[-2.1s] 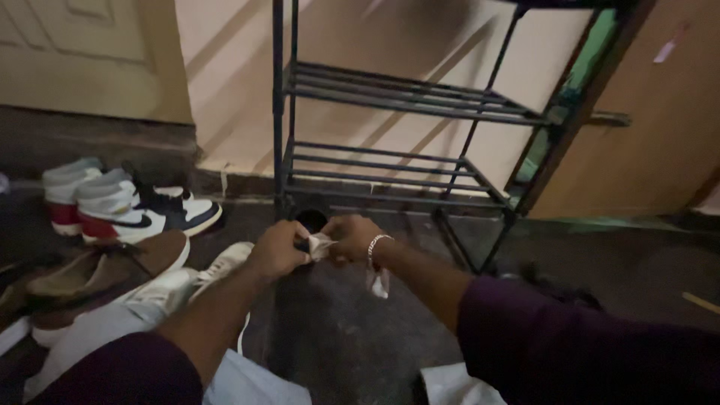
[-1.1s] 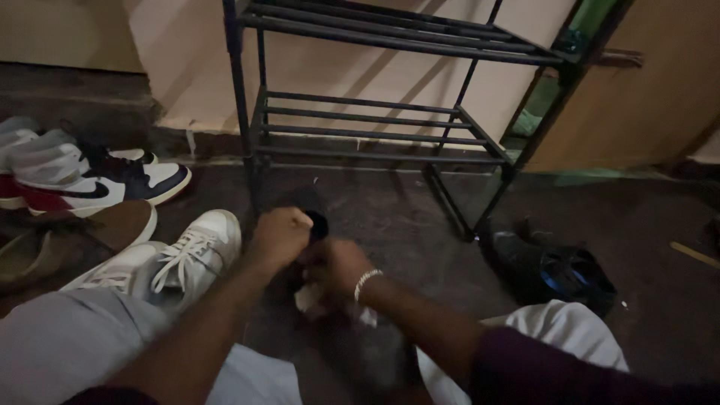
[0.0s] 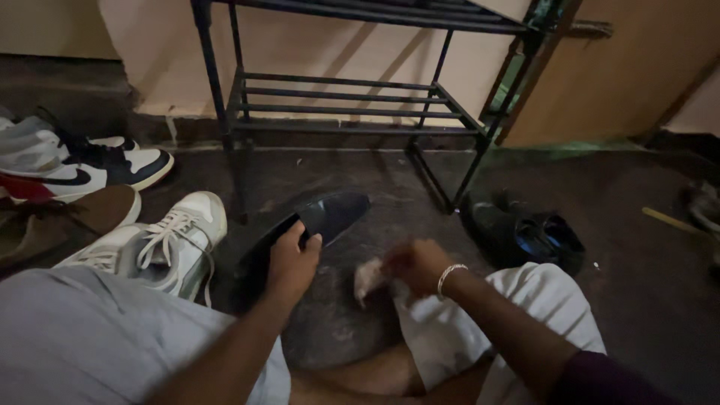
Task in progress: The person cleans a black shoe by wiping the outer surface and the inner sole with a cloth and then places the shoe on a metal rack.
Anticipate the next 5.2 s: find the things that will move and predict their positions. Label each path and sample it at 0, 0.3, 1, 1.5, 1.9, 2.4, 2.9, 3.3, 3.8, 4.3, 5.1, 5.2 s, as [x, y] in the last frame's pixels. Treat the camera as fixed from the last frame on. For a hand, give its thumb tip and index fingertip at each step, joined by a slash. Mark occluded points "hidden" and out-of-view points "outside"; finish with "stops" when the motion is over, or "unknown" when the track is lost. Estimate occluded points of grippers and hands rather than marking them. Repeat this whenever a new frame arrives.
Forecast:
black leather slip-on shoe: [306, 233] [321, 251] [319, 249] [322, 247] [320, 243] [320, 244] [314, 247] [314, 243] [312, 243] [316, 243] [307, 241] [306, 241]
red and white cloth: [374, 280] [383, 243] [329, 260] [340, 267] [339, 265] [336, 267] [322, 279] [356, 260] [323, 283] [359, 262] [333, 270] [344, 262]
left hand: [319, 235]/[308, 229] [328, 223]/[321, 234] [308, 196]/[340, 219] [310, 199]/[352, 217] [299, 196]/[341, 212] [297, 196]/[332, 215] [298, 196]/[331, 217] [296, 191]/[325, 223] [286, 195]/[335, 212] [296, 199]/[324, 220] [304, 196]/[328, 207] [304, 195]/[328, 208]
right hand: [394, 274]/[389, 267] [377, 229]/[390, 231] [328, 244]/[329, 233] [353, 237]/[339, 220] [359, 241]/[344, 216] [356, 244]/[337, 217] [343, 258]/[320, 230] [380, 239]/[368, 215] [343, 263]/[322, 236] [378, 248]/[370, 215] [348, 249]/[341, 223] [364, 243]/[357, 221]

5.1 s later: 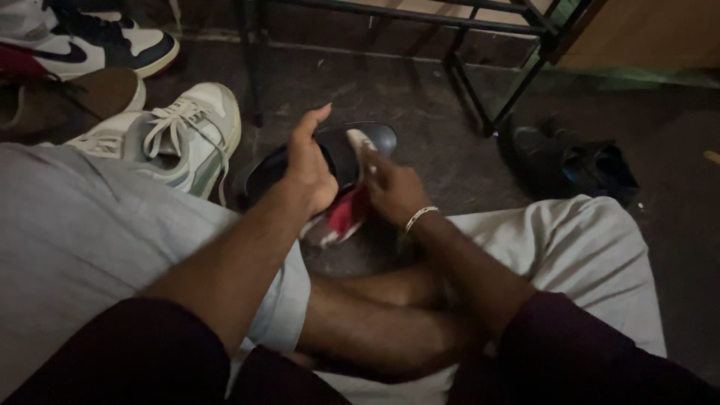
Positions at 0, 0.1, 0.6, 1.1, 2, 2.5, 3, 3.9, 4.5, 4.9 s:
black leather slip-on shoe: [323, 164] [322, 164] [319, 162] [317, 164] [329, 163] [335, 161] [333, 160] [334, 161] [339, 162] [329, 154]
red and white cloth: [350, 199] [362, 192] [336, 201] [354, 192] [352, 191] [372, 180] [354, 187] [344, 197] [385, 180] [350, 195]
left hand: [323, 108]/[348, 127] [324, 107]/[348, 129] [323, 108]/[327, 143] [323, 106]/[321, 145] [341, 107]/[336, 147] [351, 107]/[379, 137] [347, 109]/[347, 134] [343, 109]/[354, 130] [342, 103]/[336, 148] [324, 105]/[331, 137]
right hand: [369, 177]/[362, 146] [386, 172]/[379, 148] [351, 187]/[351, 144] [375, 173]/[378, 142] [363, 160]/[361, 140] [394, 148]/[391, 135] [363, 153]/[360, 133] [355, 166]/[346, 140] [405, 153]/[406, 139] [364, 163]/[366, 152]

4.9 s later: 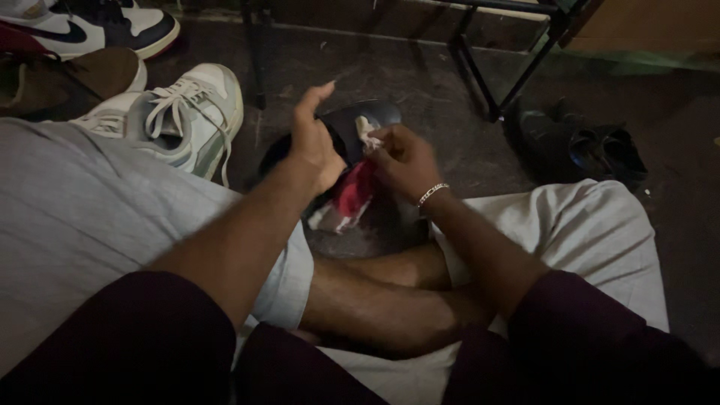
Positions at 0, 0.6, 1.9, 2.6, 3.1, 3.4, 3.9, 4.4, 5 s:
black leather slip-on shoe: [333, 141] [341, 145] [342, 146] [345, 146] stops
red and white cloth: [354, 182] [385, 169] [395, 164] [377, 169] [394, 164] [361, 175] [377, 169] [363, 173] [359, 175]
left hand: [329, 89]/[335, 123] [343, 89]/[344, 131] [354, 90]/[371, 124] [354, 92]/[391, 120] [347, 84]/[344, 128] [353, 92]/[337, 127] [350, 87]/[377, 121] [361, 91]/[386, 123] [354, 91]/[379, 116]
right hand: [369, 149]/[370, 139] [410, 134]/[408, 125] [421, 127]/[426, 118] [390, 126]/[392, 116] [414, 129]/[414, 112] [369, 135]/[369, 116] [393, 133]/[389, 116] [374, 134]/[376, 109] [367, 133]/[369, 126]

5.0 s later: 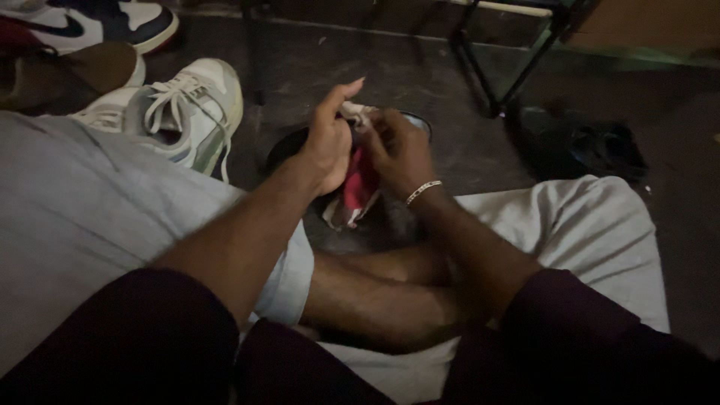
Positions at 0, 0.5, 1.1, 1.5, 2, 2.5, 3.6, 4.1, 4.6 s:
red and white cloth: [358, 172] [362, 171] [354, 172] [353, 172] [358, 172] [355, 171] [382, 160] [360, 164] [383, 162]
left hand: [353, 87]/[378, 112] [360, 86]/[369, 120] [357, 87]/[374, 119] [355, 87]/[375, 120] [358, 88]/[371, 119] [343, 79]/[382, 120] [350, 81]/[361, 119] [346, 81]/[333, 119] [331, 75]/[329, 119]
right hand: [366, 129]/[368, 122] [371, 126]/[376, 116] [362, 131]/[368, 128] [364, 132]/[369, 130] [366, 128]/[371, 125] [362, 131]/[362, 121] [395, 129]/[398, 113] [380, 131]/[379, 109] [406, 133]/[408, 125]

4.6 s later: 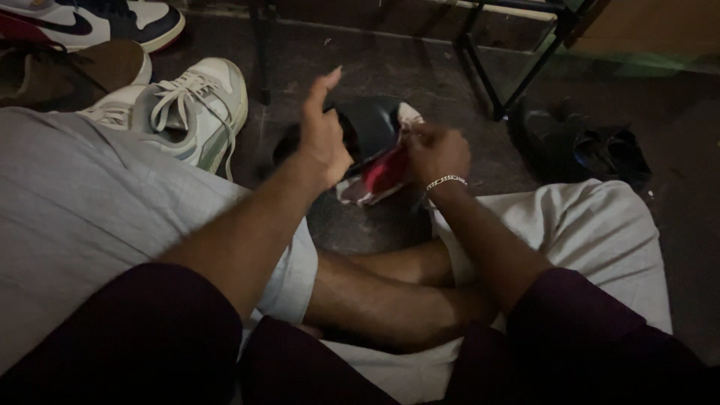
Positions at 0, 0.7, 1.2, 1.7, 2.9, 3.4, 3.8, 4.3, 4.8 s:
black leather slip-on shoe: [349, 134] [333, 121] [354, 130] [360, 128] [358, 129] [360, 131] [361, 134] [357, 132] [352, 121]
red and white cloth: [387, 163] [339, 181] [388, 169] [417, 149] [409, 153] [401, 157] [398, 160] [404, 154] [367, 165]
left hand: [338, 75]/[334, 119] [316, 74]/[336, 91] [344, 77]/[347, 111] [360, 80]/[352, 95] [345, 70]/[361, 104] [359, 79]/[348, 102] [367, 83]/[354, 90] [358, 80]/[355, 109] [338, 72]/[354, 102]
right hand: [411, 134]/[413, 126] [361, 147]/[361, 150] [413, 127]/[420, 140] [444, 105]/[454, 124] [427, 129]/[431, 115] [415, 117]/[422, 115] [414, 117]/[419, 120] [428, 114]/[433, 117] [392, 125]/[402, 133]

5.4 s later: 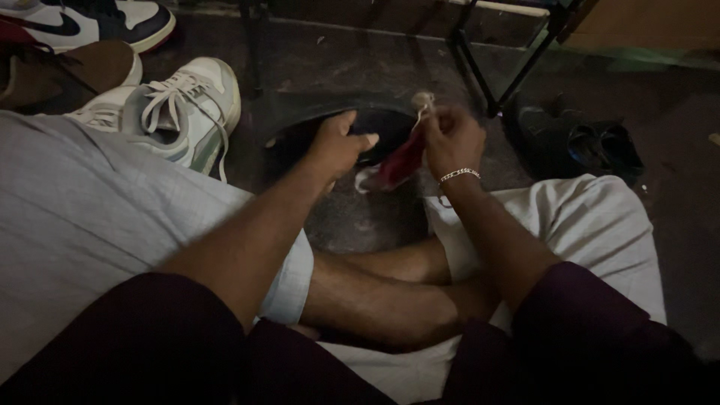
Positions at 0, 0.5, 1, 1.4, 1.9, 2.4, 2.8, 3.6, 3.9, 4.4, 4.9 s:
black leather slip-on shoe: [347, 129] [340, 130] [345, 129] [351, 127] [342, 134] [344, 128] [344, 141] [350, 162] [348, 171] [356, 169] [348, 173]
red and white cloth: [404, 152] [390, 141] [393, 151] [399, 160] [402, 169] [416, 159] [395, 161] [426, 140] [393, 173] [410, 163] [389, 173]
left hand: [377, 133]/[355, 108] [369, 155]/[370, 121] [375, 160]/[368, 125] [377, 157]/[376, 126] [369, 125]/[347, 107] [356, 116]/[331, 105] [381, 107]/[363, 132] [378, 150]/[362, 136] [384, 162]/[357, 118] [380, 191]/[362, 112] [380, 178]/[357, 99]
right hand: [428, 113]/[430, 118] [398, 116]/[401, 120] [412, 113]/[416, 122] [421, 112]/[429, 125] [428, 129]/[433, 137] [442, 122]/[443, 124] [395, 118]/[399, 121] [444, 110]/[450, 105] [384, 135]/[383, 130] [414, 127]/[415, 119] [375, 147]/[377, 141]

